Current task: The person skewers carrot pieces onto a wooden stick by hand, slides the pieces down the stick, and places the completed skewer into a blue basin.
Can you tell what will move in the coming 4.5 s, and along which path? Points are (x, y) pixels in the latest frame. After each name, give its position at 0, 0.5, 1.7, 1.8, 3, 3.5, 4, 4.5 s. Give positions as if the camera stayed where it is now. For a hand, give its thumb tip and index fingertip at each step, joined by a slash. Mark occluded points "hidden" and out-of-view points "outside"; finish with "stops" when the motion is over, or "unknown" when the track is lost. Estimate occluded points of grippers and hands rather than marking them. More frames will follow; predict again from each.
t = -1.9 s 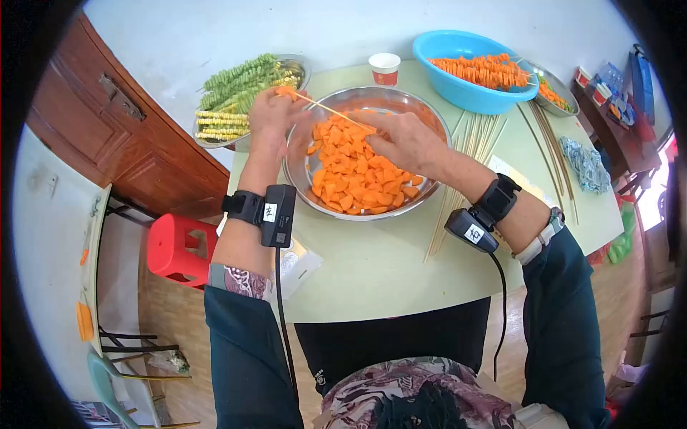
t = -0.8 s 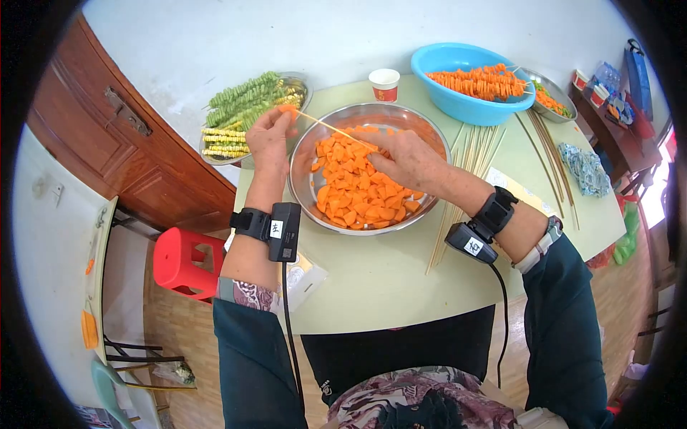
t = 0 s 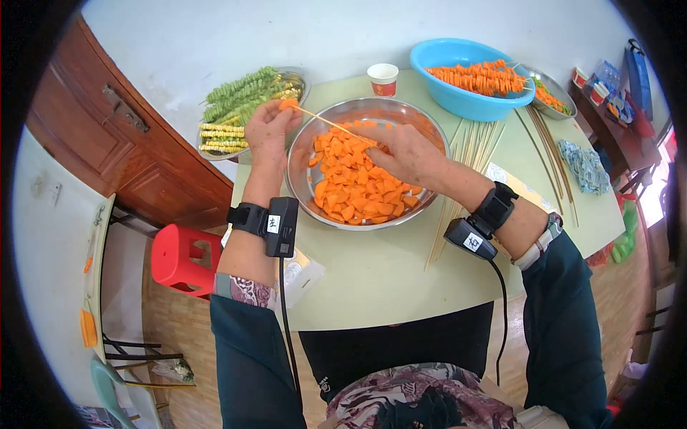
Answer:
wooden skewer: (354, 135) (355, 136) (366, 132) (364, 132) (364, 126) (369, 119) (365, 117) (364, 120)
carrot slice: (289, 104) (289, 106) (330, 109) (329, 108) (356, 118) (371, 122) (365, 117) (366, 121)
left hand: (290, 107)/(285, 102) (291, 108)/(287, 101) (329, 112)/(331, 105) (327, 112)/(329, 105) (348, 120)/(347, 116) (363, 126)/(366, 122) (354, 122)/(357, 117) (354, 127)/(358, 123)
right hand: (373, 152)/(354, 129) (376, 153)/(356, 130) (370, 148)/(362, 122) (371, 147)/(366, 120) (371, 150)/(372, 107) (370, 144)/(375, 93) (366, 139)/(373, 108) (367, 139)/(368, 106)

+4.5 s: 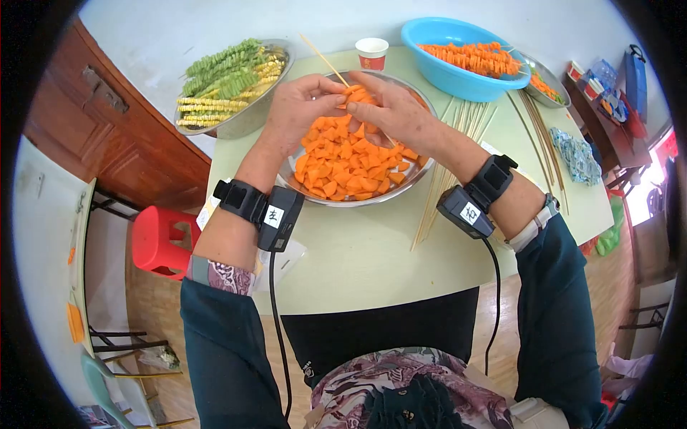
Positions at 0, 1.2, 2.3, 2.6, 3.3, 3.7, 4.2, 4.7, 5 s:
wooden skewer: (350, 89) (354, 99) (357, 94) (353, 91) (344, 103) (348, 105) (349, 109) (353, 109) (357, 104)
carrot slice: hidden hidden hidden (304, 78) (278, 68) (279, 67) (279, 67) (292, 70) (326, 77)
left hand: (339, 97)/(344, 93) (346, 109)/(349, 105) (331, 133)/(337, 121) (299, 76)/(310, 81) (273, 69)/(277, 64) (275, 70)/(276, 65) (280, 70)/(280, 64) (290, 75)/(292, 65) (322, 84)/(326, 78)
right hand: (353, 109)/(355, 76) (342, 112)/(342, 92) (358, 101)/(363, 114) (360, 105)/(346, 86) (360, 116)/(339, 94) (361, 117)/(342, 94) (360, 118)/(340, 100) (359, 113)/(338, 96) (357, 106)/(350, 88)

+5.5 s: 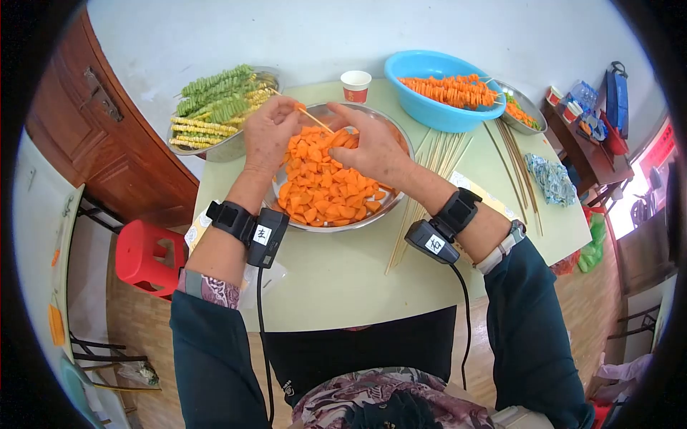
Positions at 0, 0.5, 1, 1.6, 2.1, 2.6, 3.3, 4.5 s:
wooden skewer: (332, 133) (332, 129) (334, 121) (344, 124) (341, 134) (338, 135) (332, 140) (329, 145)
carrot slice: (299, 107) (313, 110) (339, 126) (345, 125) hidden hidden hidden hidden
left hand: (296, 112)/(298, 104) (310, 115)/(309, 107) (327, 132)/(333, 121) (299, 158)/(300, 157) (308, 168)/(314, 158) (307, 143)/(305, 146) (267, 107)/(266, 104) (260, 106)/(259, 97)
right hand: (336, 151)/(333, 104) (340, 153)/(336, 106) (337, 145)/(334, 105) (341, 143)/(335, 122) (338, 150)/(333, 130) (339, 154)/(331, 133) (337, 162)/(324, 131) (337, 168)/(323, 135)

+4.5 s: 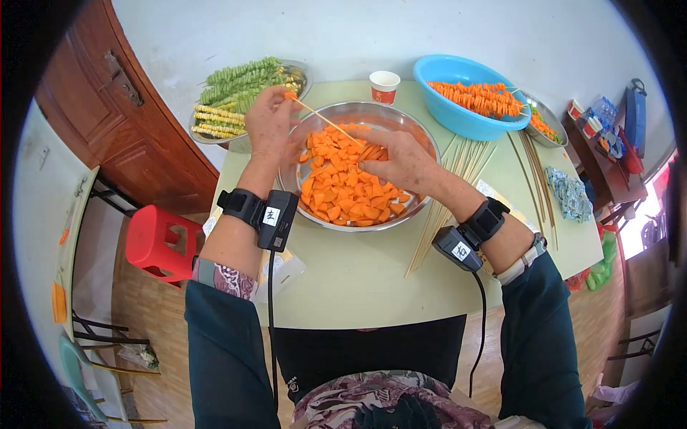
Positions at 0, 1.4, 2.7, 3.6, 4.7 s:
wooden skewer: (359, 144) (368, 130) (373, 131) (361, 141) (360, 143)
carrot slice: (290, 95) (351, 110) hidden hidden hidden
left hand: (289, 99)/(288, 90) (345, 116)/(349, 109) (323, 174)/(322, 163) (291, 104)/(291, 99) (295, 101)/(292, 93)
right hand: (365, 168)/(353, 133) (365, 151)/(368, 111) (369, 147)/(361, 124) (367, 162)/(356, 138) (364, 163)/(354, 139)

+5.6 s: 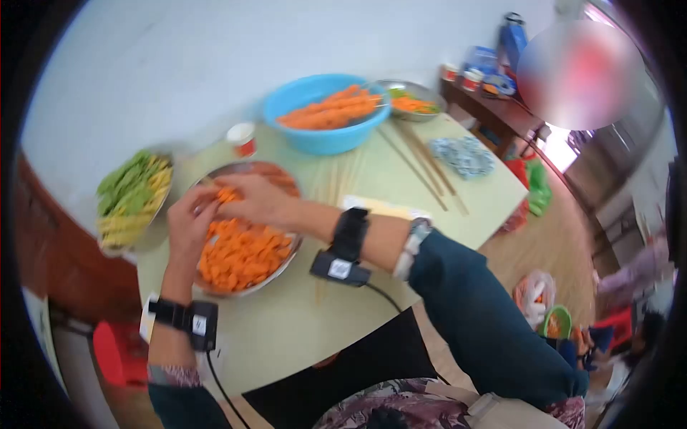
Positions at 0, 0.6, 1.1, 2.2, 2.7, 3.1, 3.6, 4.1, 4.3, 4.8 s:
wooden skewer: (228, 195) (231, 180) (231, 176) (224, 201) (228, 210) (229, 210) (228, 212) (228, 211) (227, 210) (226, 194)
carrot slice: (224, 193) (228, 179) (230, 176) hidden hidden hidden hidden hidden hidden hidden
carrot slice: hidden hidden hidden (165, 190) (168, 188) (169, 188) (166, 190) (170, 189) (180, 188) (225, 192)
left hand: (212, 203)/(214, 191) (246, 250)/(249, 224) (215, 247)/(213, 239) (168, 192)/(171, 186) (169, 192)/(169, 185) (169, 193)/(169, 184) (177, 198)/(166, 186) (177, 197)/(170, 186) (181, 195)/(180, 183) (217, 197)/(222, 180)
right hand: (220, 215)/(215, 186) (232, 198)/(226, 182) (231, 196)/(228, 173) (234, 217)/(221, 198) (239, 229)/(228, 208) (240, 226)/(225, 205) (237, 232)/(225, 209) (234, 230)/(223, 214) (231, 227)/(222, 212) (230, 207)/(224, 171)

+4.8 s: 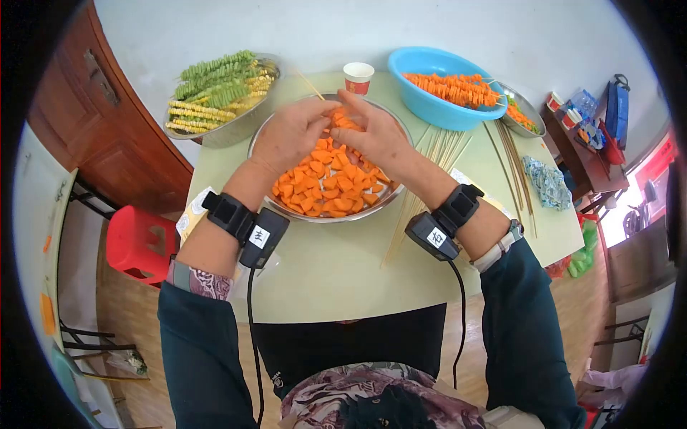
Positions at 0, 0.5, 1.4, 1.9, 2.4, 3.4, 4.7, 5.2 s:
wooden skewer: (338, 116) (358, 97) (336, 121) (326, 132) (327, 132) (328, 132) (333, 119) (339, 116)
carrot slice: (336, 114) (355, 93) hidden hidden hidden hidden hidden hidden
carrot slice: hidden hidden (274, 97) (265, 93) (267, 91) (268, 91) (319, 101) (325, 103)
left hand: (326, 114)/(338, 101) (315, 149)/(322, 141) (273, 96)/(272, 90) (261, 94)/(261, 88) (264, 93)/(262, 89) (265, 95)/(264, 90) (309, 104)/(312, 97) (324, 112)/(323, 104)
right hand: (340, 129)/(341, 94) (352, 113)/(356, 86) (340, 142)/(332, 110) (336, 155)/(321, 120) (335, 156)/(325, 122) (336, 156)/(326, 125) (331, 139)/(329, 104) (337, 138)/(341, 102)

